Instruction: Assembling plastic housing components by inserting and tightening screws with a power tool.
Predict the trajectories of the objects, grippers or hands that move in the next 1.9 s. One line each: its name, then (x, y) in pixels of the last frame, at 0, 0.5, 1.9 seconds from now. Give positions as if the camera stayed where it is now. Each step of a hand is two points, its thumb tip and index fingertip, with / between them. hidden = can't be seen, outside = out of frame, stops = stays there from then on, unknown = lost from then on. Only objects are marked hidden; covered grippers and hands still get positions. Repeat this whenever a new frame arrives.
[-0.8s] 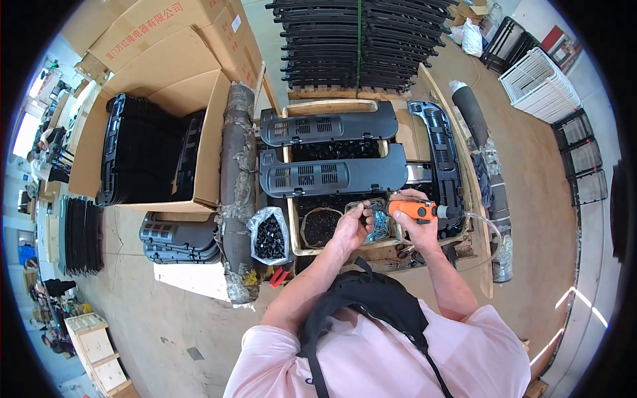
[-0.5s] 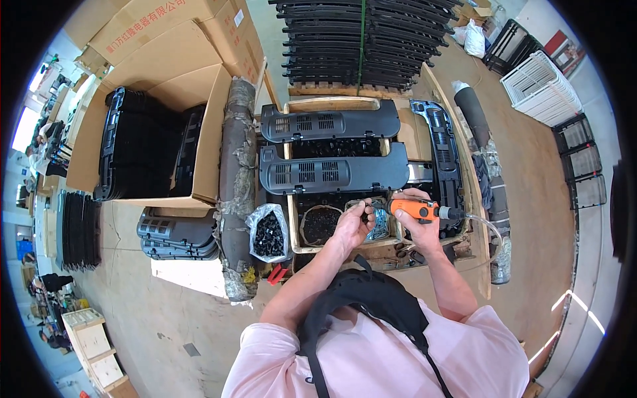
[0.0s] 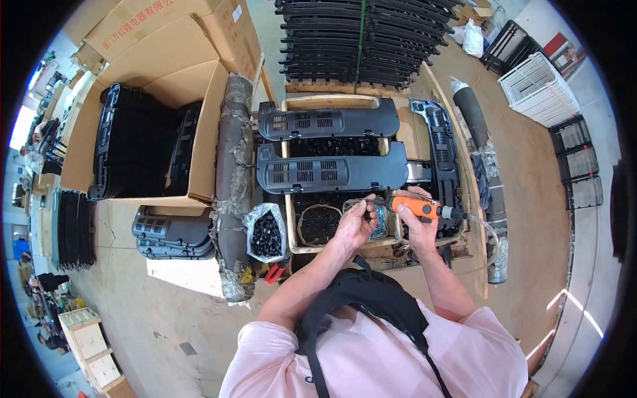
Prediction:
orange power screwdriver: (420, 209) (416, 193) (412, 172)
left hand: (363, 199)/(372, 198) (353, 189)/(362, 198) (354, 188)/(359, 196)
right hand: (401, 208)/(410, 190) (396, 194)/(405, 175) (389, 182)/(394, 159)

